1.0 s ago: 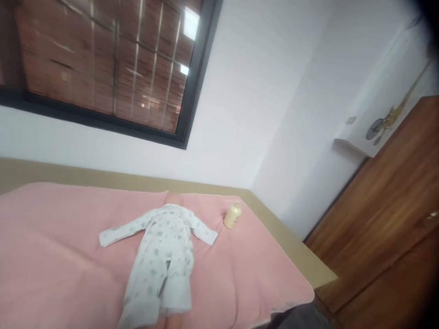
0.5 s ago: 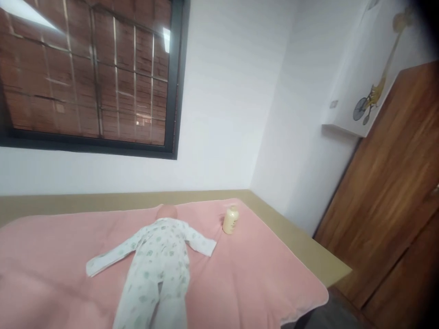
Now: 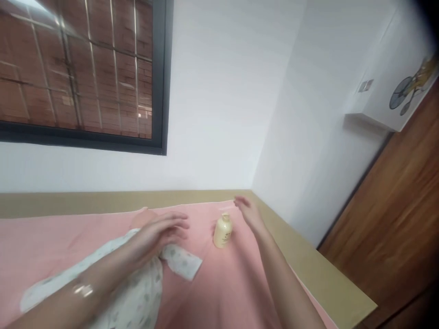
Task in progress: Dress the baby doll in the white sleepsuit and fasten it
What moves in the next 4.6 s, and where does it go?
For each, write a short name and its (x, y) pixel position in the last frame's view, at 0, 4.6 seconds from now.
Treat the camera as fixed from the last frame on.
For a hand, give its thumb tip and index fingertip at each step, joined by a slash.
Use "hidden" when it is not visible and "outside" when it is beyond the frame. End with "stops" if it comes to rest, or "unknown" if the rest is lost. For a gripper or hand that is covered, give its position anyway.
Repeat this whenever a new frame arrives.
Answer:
white patterned baby sleepsuit: (130, 292) (123, 307)
left hand: (179, 219)/(180, 216) (124, 326)/(129, 328)
right hand: (237, 202)/(233, 200) (125, 273)/(114, 266)

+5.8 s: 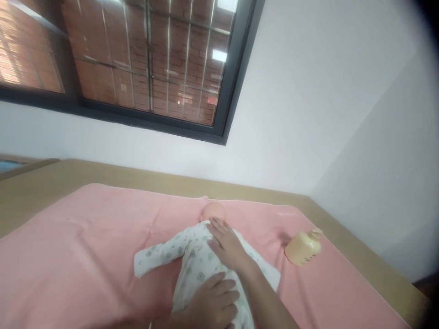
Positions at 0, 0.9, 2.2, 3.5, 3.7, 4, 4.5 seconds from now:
white patterned baby sleepsuit: (206, 267) (207, 266) (213, 280) (212, 264) (216, 273) stops
left hand: (237, 322)/(232, 317) (238, 323)/(235, 319) outside (225, 296)/(234, 292) (209, 230)/(213, 224) (212, 228)/(204, 231) (210, 226)/(206, 232)
right hand: (210, 243)/(206, 227) (211, 242)/(213, 224) (217, 239)/(212, 227) (215, 242)/(211, 230) (229, 224)/(223, 223) (219, 225)/(223, 230) (220, 224)/(224, 235)

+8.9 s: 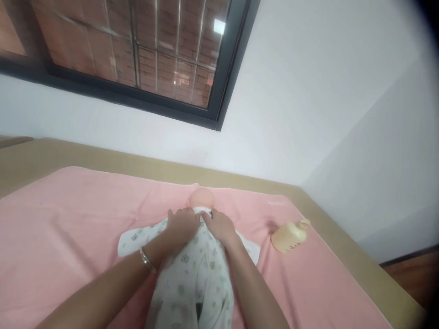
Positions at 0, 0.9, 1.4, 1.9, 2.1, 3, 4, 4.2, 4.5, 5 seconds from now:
left hand: (197, 218)/(194, 223) (199, 211)/(194, 212) (200, 211)/(195, 212) (199, 211)/(195, 211) (199, 211)/(195, 211) (199, 211)/(195, 213) (192, 225)/(194, 224) (195, 222)/(192, 226) (192, 224)/(193, 224) (194, 224)/(194, 229)
right hand: (204, 211)/(210, 218) (208, 209)/(210, 217) (208, 209)/(211, 218) (208, 209)/(210, 218) (208, 209)/(210, 217) (207, 213)/(211, 220) (206, 211)/(208, 226) stops

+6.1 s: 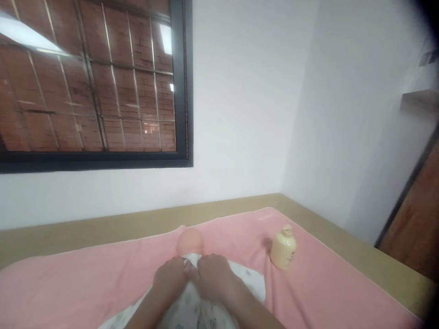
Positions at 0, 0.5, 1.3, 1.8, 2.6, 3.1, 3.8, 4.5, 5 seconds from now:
white patterned baby sleepsuit: (191, 306) (192, 306) (191, 307) (191, 319) outside outside outside outside outside
left hand: (185, 269)/(186, 276) (183, 267)/(182, 273) (185, 266)/(184, 274) (187, 258)/(183, 271) (190, 261)/(185, 271) (190, 261)/(185, 272) (190, 265)/(187, 274) (189, 267)/(187, 270) (190, 262)/(185, 271)
right hand: (189, 267)/(199, 276) (192, 262)/(201, 275) (194, 267)/(199, 272) (193, 254)/(201, 266) (195, 260)/(204, 264) (194, 260)/(204, 264) unknown

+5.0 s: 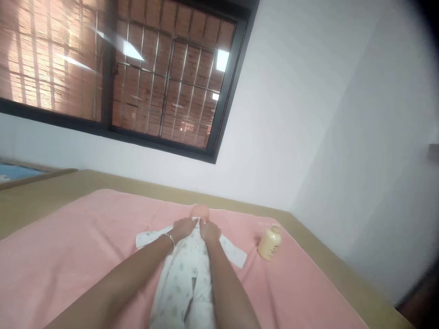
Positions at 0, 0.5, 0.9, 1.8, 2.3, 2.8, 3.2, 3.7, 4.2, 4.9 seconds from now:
white patterned baby sleepsuit: (189, 261) (193, 255) (195, 254) (194, 255) (194, 259) (195, 258) (194, 257) (194, 258) (195, 258) (197, 262)
left hand: (199, 219)/(194, 225) (197, 218)/(192, 227) (198, 219)/(192, 228) (198, 223)/(194, 231) (197, 224)/(194, 231) (197, 227)/(193, 232) (198, 221)/(194, 230) (198, 221)/(194, 230) (198, 222)/(194, 230) (196, 231)/(194, 235)
right hand: (202, 219)/(206, 227) (203, 219)/(206, 228) (202, 218)/(206, 230) (200, 219)/(204, 231) (200, 222)/(205, 234) (197, 225)/(201, 232) (203, 221)/(205, 233) (202, 224)/(203, 232) (204, 229)/(204, 234) (211, 223)/(211, 233)

